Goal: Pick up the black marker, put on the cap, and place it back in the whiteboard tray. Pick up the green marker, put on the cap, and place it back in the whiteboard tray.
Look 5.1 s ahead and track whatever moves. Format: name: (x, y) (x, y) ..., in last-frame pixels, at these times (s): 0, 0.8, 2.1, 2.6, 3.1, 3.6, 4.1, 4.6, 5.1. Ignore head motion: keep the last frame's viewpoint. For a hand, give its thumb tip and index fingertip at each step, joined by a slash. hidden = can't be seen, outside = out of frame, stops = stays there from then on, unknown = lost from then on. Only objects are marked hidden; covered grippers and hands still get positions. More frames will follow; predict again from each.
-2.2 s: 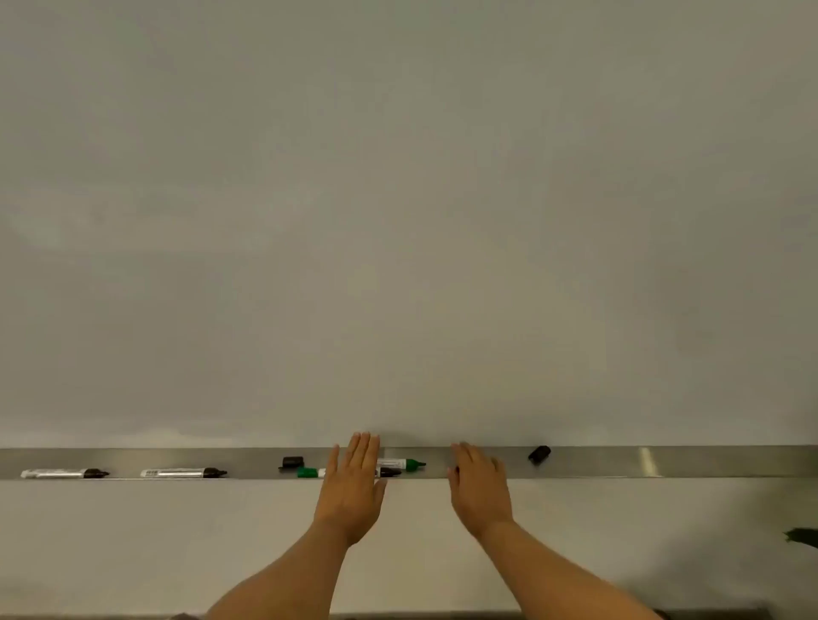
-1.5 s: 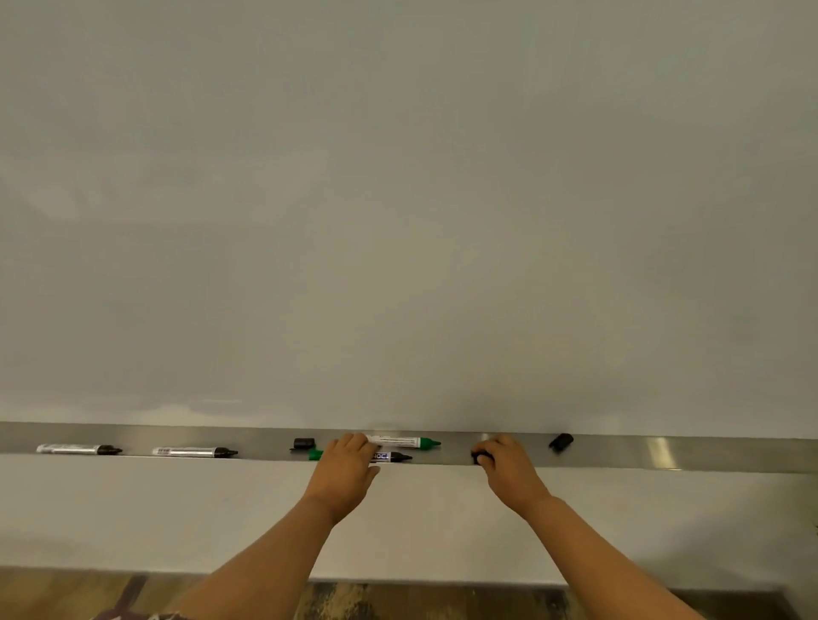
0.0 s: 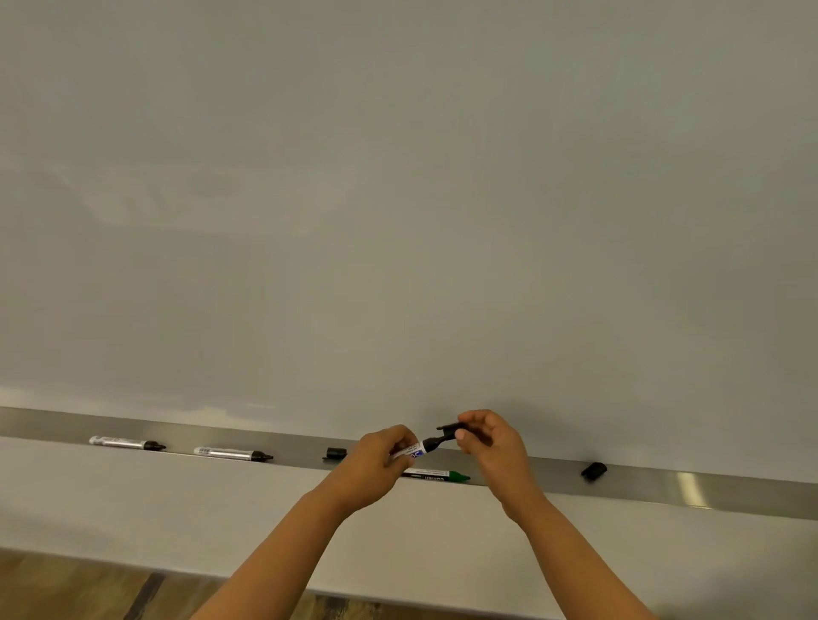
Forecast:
black marker: (409, 451) (389, 438) (527, 453) (520, 483) (533, 483) stops
green marker: (432, 474) (432, 474) (432, 474) (432, 474) (432, 474) (415, 473) (425, 425) (411, 412) (401, 411)
black marker cap: (454, 430) (405, 407) (493, 443) (490, 478) stops
green marker cap: (350, 466) (350, 466) (350, 466) (350, 466) (350, 466) (351, 466) (357, 466) (345, 403) (342, 407)
left hand: (413, 453)/(421, 450) (404, 389)/(417, 430) (413, 441)/(415, 439) (409, 470)/(417, 454) (375, 453)/(386, 440) (343, 461)/(352, 458) (351, 464)/(355, 463) (347, 400)/(351, 401) (347, 402)/(351, 406)
right hand: (458, 433)/(457, 419) (402, 413)/(401, 397) (536, 461)/(524, 456) (532, 476)/(523, 477) (473, 453)/(468, 440) (422, 470)/(419, 464) (424, 418)/(423, 418) (420, 408)/(419, 406) (406, 408)/(406, 405)

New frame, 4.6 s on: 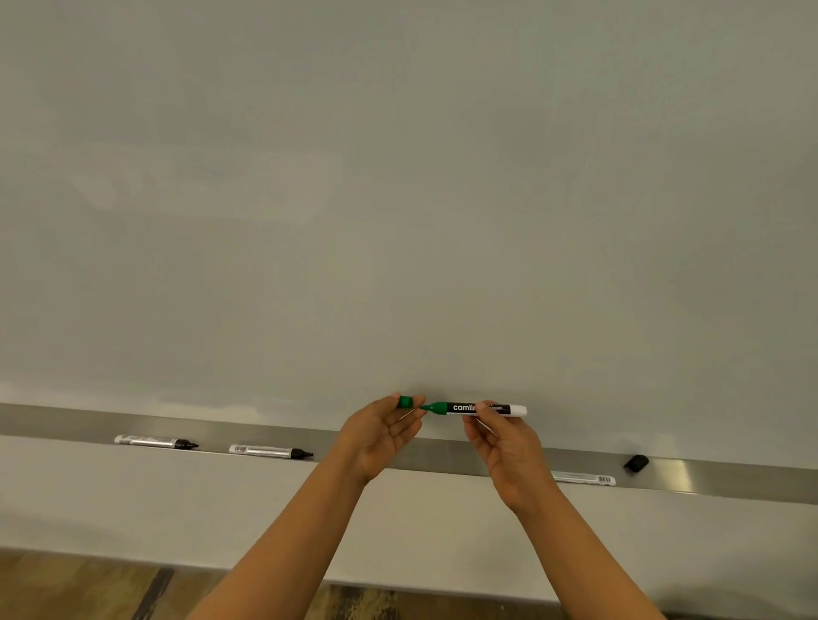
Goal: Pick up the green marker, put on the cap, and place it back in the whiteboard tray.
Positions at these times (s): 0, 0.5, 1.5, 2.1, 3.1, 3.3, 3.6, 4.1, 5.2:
green marker: (474, 409) (467, 409) (425, 523) (451, 598) (460, 458) (454, 462) (450, 466) (460, 468) (460, 468)
green marker cap: (405, 401) (407, 405) (408, 467) (447, 537) (429, 456) (423, 463) (418, 463) (428, 465) (428, 465)
left hand: (400, 396)/(407, 398) (404, 400)/(409, 404) (423, 476)/(419, 477) (449, 550)/(446, 541) (339, 547)/(340, 533) (326, 541)/(331, 530) (330, 526)/(337, 515) (350, 509)/(358, 503) (467, 507)/(455, 477)
right hand: (480, 405)/(480, 403) (468, 406)/(469, 403) (412, 451)/(421, 519) (448, 518)/(405, 568) (477, 461)/(466, 454) (472, 459)/(463, 455) (469, 462)/(456, 457) (479, 462)/(464, 440) (633, 473)/(624, 465)

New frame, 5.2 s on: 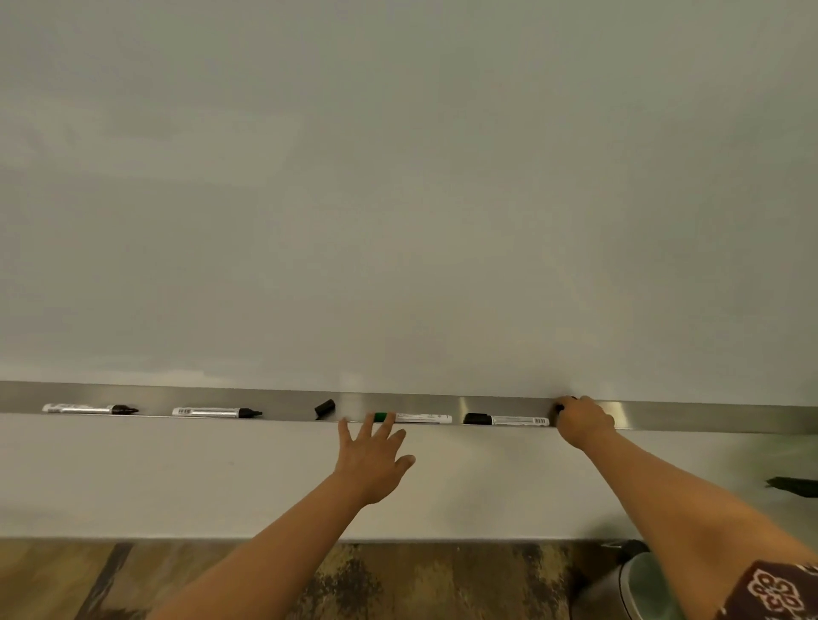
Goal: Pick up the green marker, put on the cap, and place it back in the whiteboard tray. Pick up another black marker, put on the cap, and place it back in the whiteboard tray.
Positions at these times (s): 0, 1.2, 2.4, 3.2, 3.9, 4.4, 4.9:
black marker: (217, 412) (207, 412) (220, 405) (206, 430) (177, 435) (185, 433) (228, 410)
black marker cap: (557, 409) (432, 405) (302, 366) (250, 367) (201, 383) (203, 382) (260, 359)
left hand: (412, 450)/(402, 425) (244, 416)/(255, 401) (210, 406)/(222, 405) (221, 391)/(238, 424) (215, 352)/(187, 421) (217, 356)/(190, 416) (245, 414)/(262, 419)
right hand: (564, 414)/(559, 408) (449, 393)/(449, 398) (293, 369)/(298, 363) (250, 370)/(248, 356) (202, 382)/(195, 363) (200, 380)/(218, 352) (260, 366)/(258, 330)

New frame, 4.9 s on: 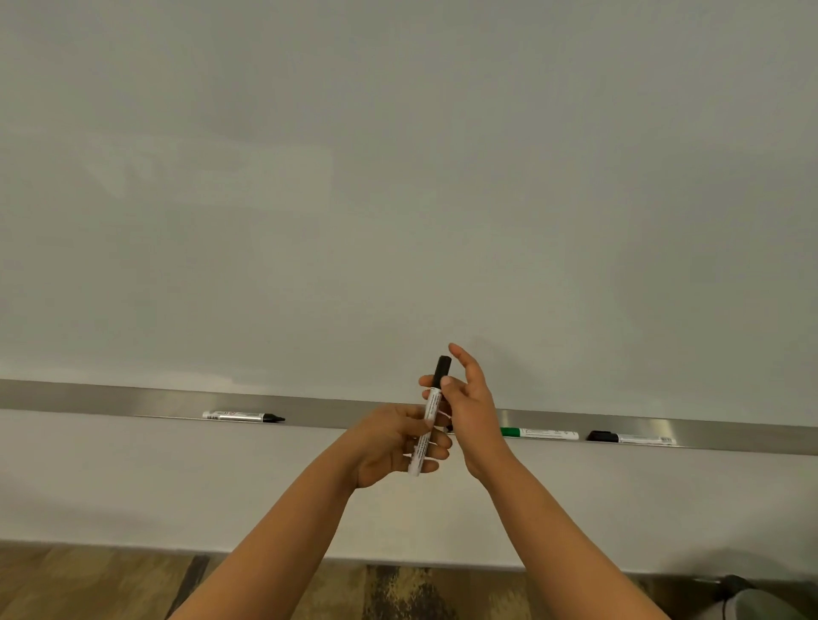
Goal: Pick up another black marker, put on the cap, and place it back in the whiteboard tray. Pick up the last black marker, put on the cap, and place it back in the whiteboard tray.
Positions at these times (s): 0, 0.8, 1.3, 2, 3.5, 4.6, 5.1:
black marker: (429, 417) (434, 403) (516, 344) (490, 352) (300, 365) stops
black marker: (243, 417) (243, 417) (243, 417) (243, 417) (243, 417) (244, 415) (315, 385)
black marker cap: (442, 371) (454, 378) (523, 353) (441, 388) hidden (362, 409) (362, 409)
black marker cap: hidden hidden (452, 424) (409, 413) (352, 413) (342, 430) (370, 378)
left hand: (432, 422)/(450, 426) (443, 431)/(445, 426) (448, 417)/(438, 406) (413, 411)/(409, 410) (357, 409)/(355, 406) (249, 417)/(251, 415) (316, 394)/(317, 388)
right hand: (444, 377)/(441, 344) (442, 398)/(437, 414) (500, 379)/(494, 371) (457, 411)/(447, 397) (352, 405)/(352, 405) (338, 419)/(335, 420) (367, 371)/(366, 365)

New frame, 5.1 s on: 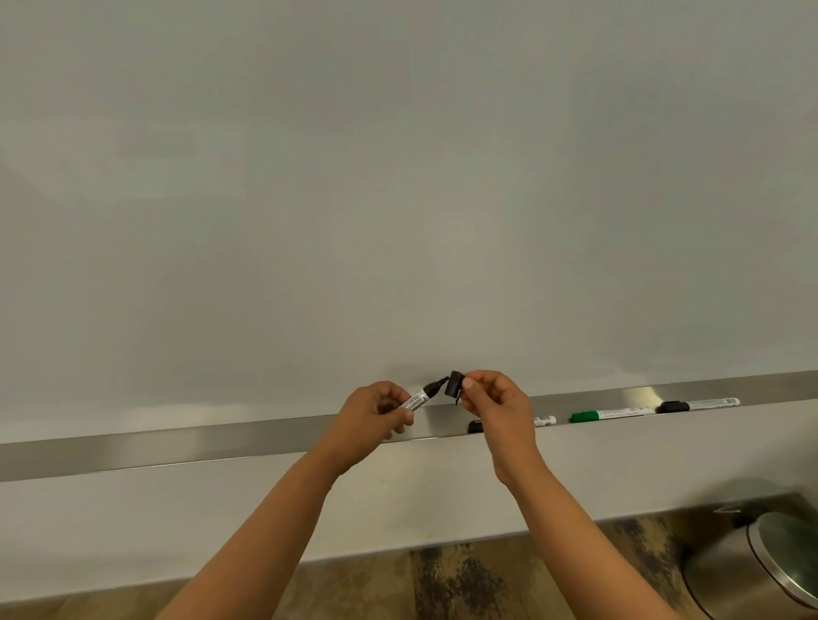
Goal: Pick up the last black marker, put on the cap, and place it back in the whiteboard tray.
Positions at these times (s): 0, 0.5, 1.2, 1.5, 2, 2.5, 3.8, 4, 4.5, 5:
black marker: (409, 404) (409, 399) (422, 395) (426, 401) (447, 419) (416, 401) (411, 434) stops
black marker cap: (455, 385) (462, 367) (444, 366) (453, 390) (479, 420) (431, 376) (385, 436) stops
left hand: (410, 414)/(413, 408) (409, 409)/(413, 403) (423, 394)/(429, 407) (437, 395)/(433, 417) (460, 411)/(447, 410) (425, 394)/(430, 402) (376, 430)/(381, 428) (372, 428)/(378, 427) (371, 428)/(377, 426) (365, 416)/(369, 410)
right hand: (464, 381)/(464, 375) (474, 368)/(472, 353) (430, 371)/(441, 353) (465, 326)/(467, 374) (461, 348)/(430, 404) (450, 377)/(423, 389) (448, 422)/(437, 425) (448, 421)/(435, 425) (445, 423)/(433, 425) (539, 409)/(529, 387)

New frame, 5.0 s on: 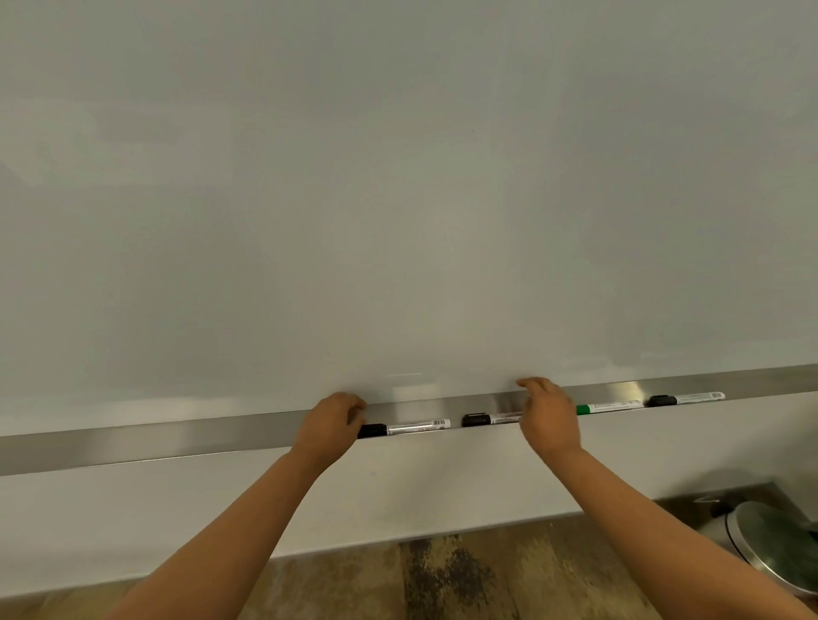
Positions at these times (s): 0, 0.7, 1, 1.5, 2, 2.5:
left hand: (359, 410)/(363, 404) (375, 410)/(377, 407) (379, 406)/(384, 401) (457, 398)/(455, 381) (552, 406)/(545, 385) (560, 424)/(551, 402)
right hand: (533, 403)/(522, 381) (549, 411)/(565, 396) (579, 403)/(597, 387) (632, 412)/(664, 385) (654, 432)/(633, 393) (647, 427)/(668, 390)

